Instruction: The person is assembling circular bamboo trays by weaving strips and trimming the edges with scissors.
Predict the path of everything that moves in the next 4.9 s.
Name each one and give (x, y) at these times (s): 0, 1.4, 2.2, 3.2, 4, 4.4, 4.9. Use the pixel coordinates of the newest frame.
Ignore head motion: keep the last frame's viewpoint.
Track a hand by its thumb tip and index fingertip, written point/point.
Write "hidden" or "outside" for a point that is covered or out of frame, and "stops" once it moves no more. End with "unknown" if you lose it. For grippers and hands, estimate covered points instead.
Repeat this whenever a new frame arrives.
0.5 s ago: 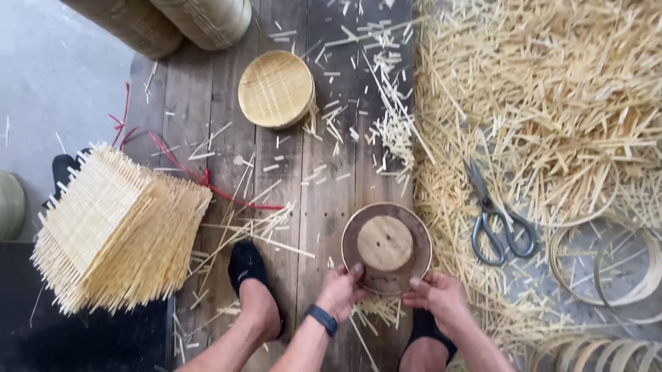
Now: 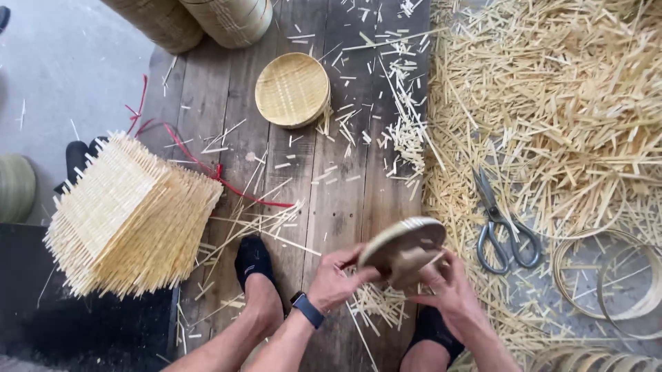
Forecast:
round wooden mold: (405, 254) (470, 279) (485, 288) (389, 223) (389, 223) hidden hidden
round woven bamboo tray: (398, 240) (359, 211) (283, 89) (278, 99) stops
square woven bamboo mat: (109, 196) (109, 196) (109, 196) (114, 207) (12, 105) (373, 233) (376, 234)
left hand: (370, 269)/(373, 251) (329, 234)/(343, 230) (288, 138)/(296, 129) (161, 218)/(131, 188) (209, 220)/(210, 201) (374, 282)/(378, 262) (344, 234)/(339, 232)
right hand: (422, 270)/(433, 259) (491, 297)/(497, 266) (498, 299)/(516, 280) (443, 272)/(437, 271) (449, 259)/(440, 257) (426, 235)/(431, 228) (423, 240)/(436, 231)

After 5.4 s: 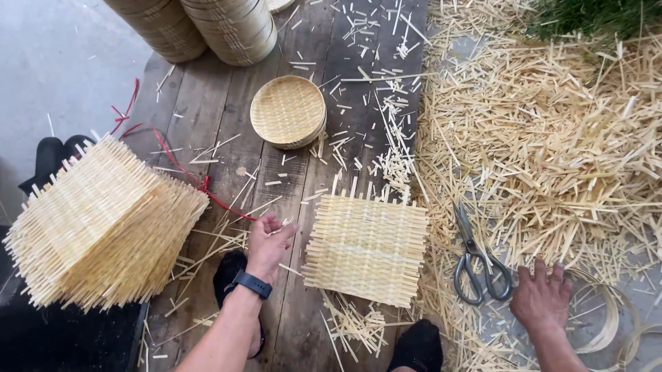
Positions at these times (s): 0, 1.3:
left hand: (296, 226)/(276, 215) (383, 214)/(388, 265)
right hand: (523, 286)/(523, 272) (407, 262)/(400, 252)

